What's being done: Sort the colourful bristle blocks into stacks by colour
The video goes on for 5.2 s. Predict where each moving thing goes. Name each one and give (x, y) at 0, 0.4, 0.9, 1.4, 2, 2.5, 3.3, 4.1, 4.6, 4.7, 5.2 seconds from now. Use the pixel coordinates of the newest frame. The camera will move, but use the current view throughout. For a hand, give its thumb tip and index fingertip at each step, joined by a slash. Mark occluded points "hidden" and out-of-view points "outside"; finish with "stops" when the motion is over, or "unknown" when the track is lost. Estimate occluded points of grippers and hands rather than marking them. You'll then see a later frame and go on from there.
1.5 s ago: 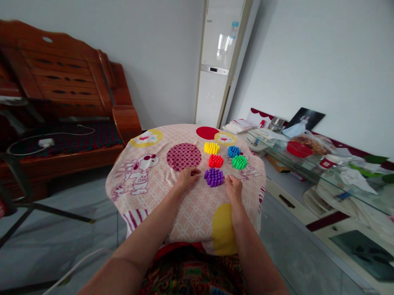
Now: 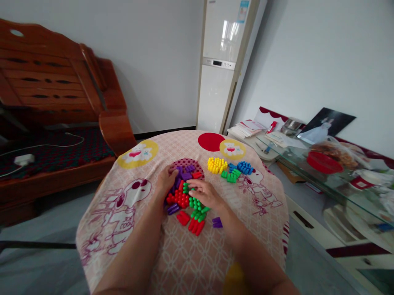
bunch of red blocks: (180, 198) (180, 199) (180, 199) (179, 210) hidden hidden hidden hidden hidden hidden hidden
bunch of green blocks: (196, 204) (198, 205) (198, 205) (203, 208) (204, 207) (201, 206) hidden hidden hidden hidden hidden
bunch of yellow blocks: (217, 166) (217, 166) (196, 174) (184, 187) (192, 172) (194, 173) (194, 173) (193, 172) (185, 187) (186, 191) hidden
bunch of blue blocks: (245, 168) (245, 168) (209, 177) (202, 184) (207, 183) (212, 183) (207, 187) (196, 211) (196, 211) (196, 211) hidden
left hand: (177, 171)/(175, 166) (179, 171)/(179, 167) (179, 170)/(181, 165) (183, 164)/(185, 162) (179, 173)/(179, 168) (170, 177)/(172, 172) (166, 174)/(167, 172) (162, 173)/(166, 174) (164, 172)/(167, 174) (163, 172)/(167, 174) (160, 170)/(166, 173)
right hand: (189, 193)/(186, 183) (256, 161)/(258, 160) (197, 170)/(195, 162) (196, 192)/(191, 188) (194, 180)/(192, 174) (201, 214)/(199, 191) (213, 177)/(212, 178) (194, 154)/(197, 158) (186, 183)/(187, 186) (188, 193)/(188, 195) (162, 233)/(156, 225)

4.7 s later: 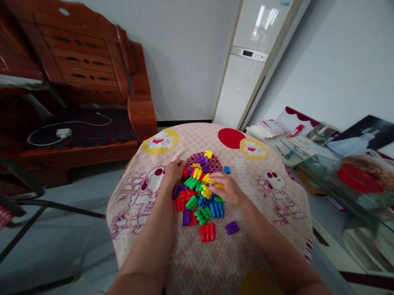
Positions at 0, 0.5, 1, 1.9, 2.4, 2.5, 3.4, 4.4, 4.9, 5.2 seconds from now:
yellow block: hidden hidden hidden hidden hidden hidden (244, 165) (270, 171) stops
yellow block: hidden hidden hidden hidden hidden hidden (209, 153) (209, 153) (215, 153) (267, 162)
yellow block: hidden (236, 220) (236, 220) (211, 196) stops
red block: (208, 233) (208, 233) (208, 233) (208, 233) (194, 215) stops
left hand: (184, 163)/(187, 165) (182, 160)/(186, 163) (183, 160)/(186, 162) (197, 153)/(197, 153) (190, 157)/(191, 157) (189, 157)/(190, 156) stops
right hand: (210, 188)/(209, 189) (182, 222)/(176, 213) (215, 176)/(213, 164) (200, 203)/(209, 177) (196, 213)/(195, 194) (213, 189)/(209, 177) (247, 167)/(244, 165) (221, 153)/(220, 156) (219, 154)/(218, 154) (268, 165)/(267, 165)

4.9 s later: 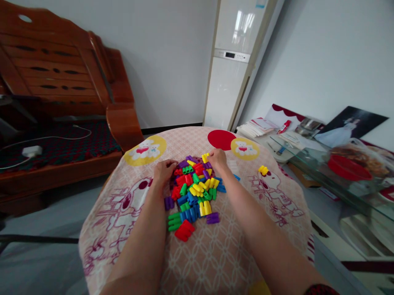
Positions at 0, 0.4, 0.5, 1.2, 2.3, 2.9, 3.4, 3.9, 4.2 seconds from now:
yellow block: (206, 157) (260, 161) (271, 166) (263, 169) hidden hidden hidden hidden hidden
yellow block: hidden (212, 182) (212, 182) (212, 182) (220, 187) (259, 171) (260, 172) hidden hidden
yellow block: hidden hidden hidden hidden hidden (200, 186) (200, 186) (195, 187) (204, 179)
right hand: (210, 158)/(209, 158) (261, 164)/(260, 164) (273, 167)/(271, 167) (264, 173)/(264, 173) (228, 188)/(226, 189) (261, 174)/(260, 174) (261, 173)/(262, 173) (198, 187)/(202, 192) (209, 180)/(211, 182)

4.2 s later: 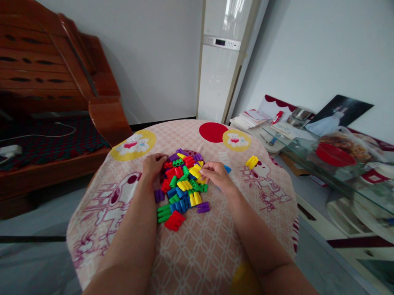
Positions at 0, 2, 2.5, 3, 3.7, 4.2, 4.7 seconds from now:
yellow block: (196, 171) (255, 163) hidden hidden hidden hidden hidden
yellow block: (184, 185) (184, 185) (184, 185) (200, 167) (249, 157) stops
right hand: (198, 172)/(201, 174) (257, 167)/(257, 162) (191, 179)/(190, 176) (201, 168)/(197, 163) (252, 152)/(251, 150) (245, 152)/(247, 149) (198, 180)/(198, 175)

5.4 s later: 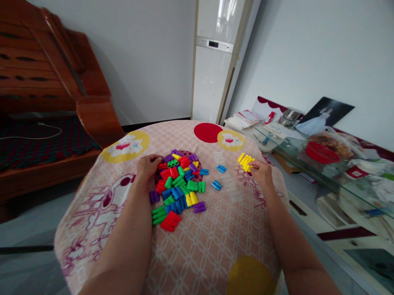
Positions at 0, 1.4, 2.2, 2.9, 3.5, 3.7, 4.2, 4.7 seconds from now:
yellow block: (196, 164) (198, 166) (241, 161) hidden hidden hidden hidden hidden
yellow block: (176, 156) (176, 156) (176, 156) (193, 157) (206, 159) (225, 158) (238, 156) hidden
right hand: (252, 168)/(248, 166) (200, 167)/(200, 170) (244, 162)/(243, 162) (174, 154)/(176, 154) (210, 159)/(206, 157) (228, 156)/(224, 155) (241, 155)/(237, 153) (220, 159)/(215, 159)

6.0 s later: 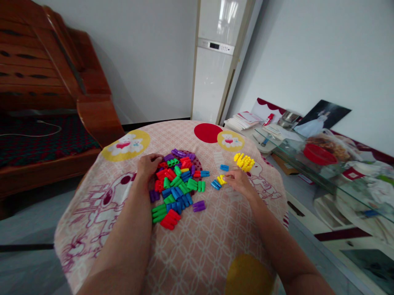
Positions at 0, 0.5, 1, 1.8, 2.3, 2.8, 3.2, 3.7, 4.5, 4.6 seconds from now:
yellow block: (222, 179) (224, 184) (239, 163) hidden hidden hidden hidden hidden hidden hidden
yellow block: (185, 170) (185, 170) (185, 170) (185, 170) (183, 171) (222, 161) (236, 160) (226, 159) (233, 159) (234, 159)
right hand: (225, 177)/(225, 178) (227, 184)/(230, 186) (241, 163)/(240, 165) (190, 170)/(188, 173) (185, 170)/(184, 172) (225, 161)/(223, 159) (238, 157)/(237, 157) (238, 156)/(235, 157) (234, 159)/(231, 157) (235, 160)/(232, 158)

